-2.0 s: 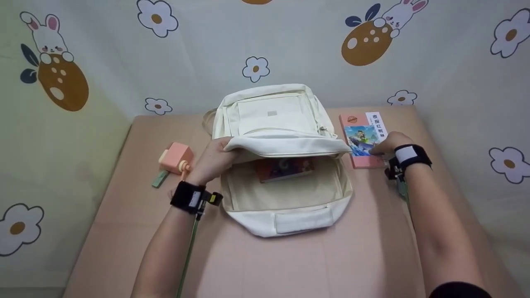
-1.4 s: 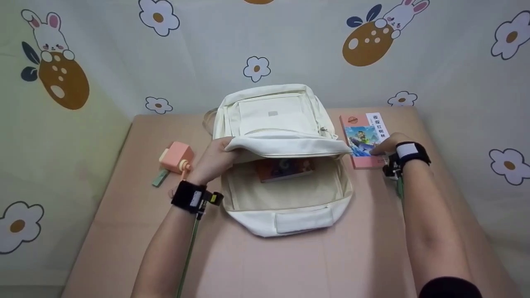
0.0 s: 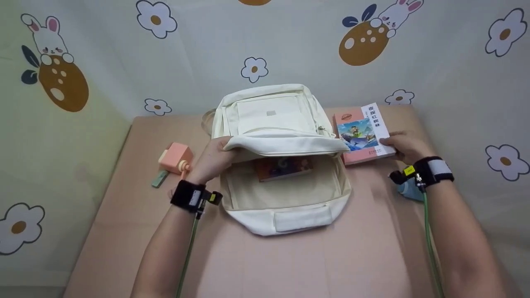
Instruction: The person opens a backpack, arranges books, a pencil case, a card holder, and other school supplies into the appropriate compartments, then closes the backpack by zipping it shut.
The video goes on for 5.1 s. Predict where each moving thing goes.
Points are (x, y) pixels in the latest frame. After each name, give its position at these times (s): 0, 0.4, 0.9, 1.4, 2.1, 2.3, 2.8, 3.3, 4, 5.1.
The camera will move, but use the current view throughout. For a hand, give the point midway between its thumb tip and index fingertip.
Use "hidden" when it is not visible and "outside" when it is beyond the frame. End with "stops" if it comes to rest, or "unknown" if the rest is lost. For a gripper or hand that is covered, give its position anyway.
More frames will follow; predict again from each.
pink and white illustrated book: (364, 134) (373, 128) (373, 131) (314, 201) (299, 185) (295, 181) (290, 172) (284, 167) stops
right hand: (377, 141) (386, 139) (393, 143) (341, 192) (317, 186) (313, 182) (305, 162) (295, 155) (296, 142) (322, 160)

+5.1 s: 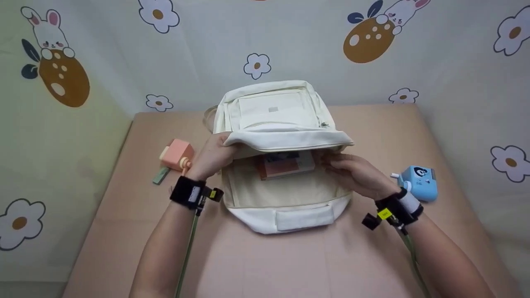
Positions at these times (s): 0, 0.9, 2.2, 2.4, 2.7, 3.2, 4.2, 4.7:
left hand: (239, 148) (248, 153) (247, 179) (249, 183) (250, 192) (253, 194) (216, 156) (215, 162)
right hand: (324, 159) (336, 150) (331, 183) (330, 187) (329, 192) (321, 197) (280, 175) (236, 167)

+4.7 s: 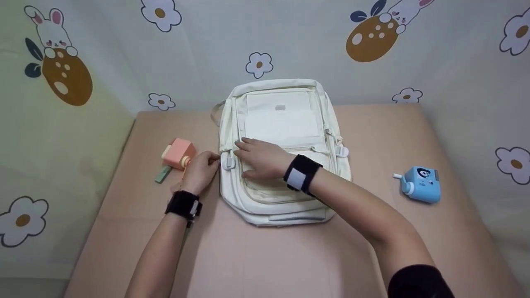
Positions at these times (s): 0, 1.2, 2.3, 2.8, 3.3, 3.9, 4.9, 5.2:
left hand: (216, 161) (213, 180) (213, 182) (214, 193) (218, 206) (219, 204) (228, 210) (231, 210)

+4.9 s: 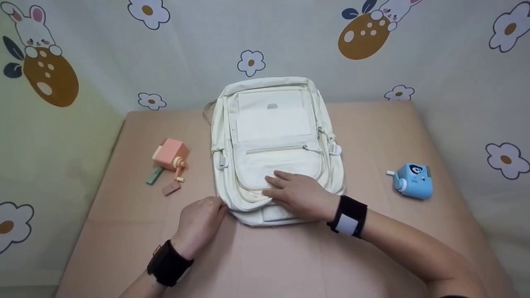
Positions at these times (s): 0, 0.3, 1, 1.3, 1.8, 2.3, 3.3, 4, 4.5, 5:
left hand: (221, 211) (224, 211) (221, 212) (225, 216) (242, 219) (241, 218) (248, 219) (270, 216) (256, 202) (251, 195)
right hand: (265, 199) (266, 198) (250, 205) (249, 202) (248, 200) (279, 201) (299, 190) stops

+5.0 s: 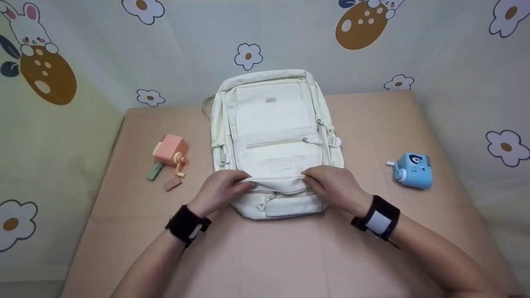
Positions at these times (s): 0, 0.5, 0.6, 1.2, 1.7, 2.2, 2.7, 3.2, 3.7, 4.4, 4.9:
left hand: (251, 188) (251, 184) (251, 184) (251, 185) (251, 185) (251, 186) (258, 190) (283, 193) (281, 193) (281, 195) (288, 194)
right hand: (299, 180) (267, 198) (263, 201) (268, 212) (281, 197) (306, 194) (313, 193) (310, 194) (317, 195) (344, 185) (340, 189)

